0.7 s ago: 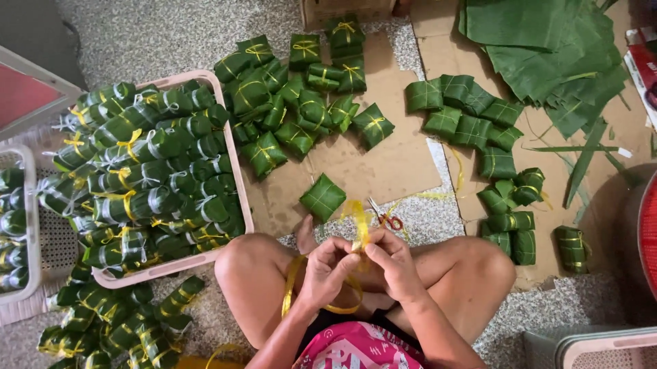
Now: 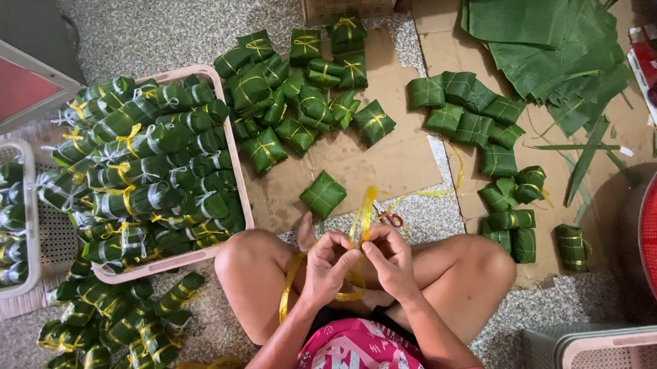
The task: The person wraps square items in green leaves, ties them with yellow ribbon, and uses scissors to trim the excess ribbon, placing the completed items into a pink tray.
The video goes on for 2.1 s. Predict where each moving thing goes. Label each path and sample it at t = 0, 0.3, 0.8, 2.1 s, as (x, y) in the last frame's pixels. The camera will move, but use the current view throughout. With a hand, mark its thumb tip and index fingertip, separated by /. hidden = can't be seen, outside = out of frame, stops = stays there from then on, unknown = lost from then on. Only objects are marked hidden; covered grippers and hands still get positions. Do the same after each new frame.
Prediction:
yellow plastic ribbon: (359, 244) (359, 243) (354, 242) (347, 253)
left hand: (357, 255)/(350, 249) (358, 257)/(350, 245) (356, 256)/(354, 255) (343, 235)/(337, 229)
right hand: (365, 248)/(367, 239) (364, 247)/(366, 238) (364, 252)/(363, 239) (365, 277)/(367, 274)

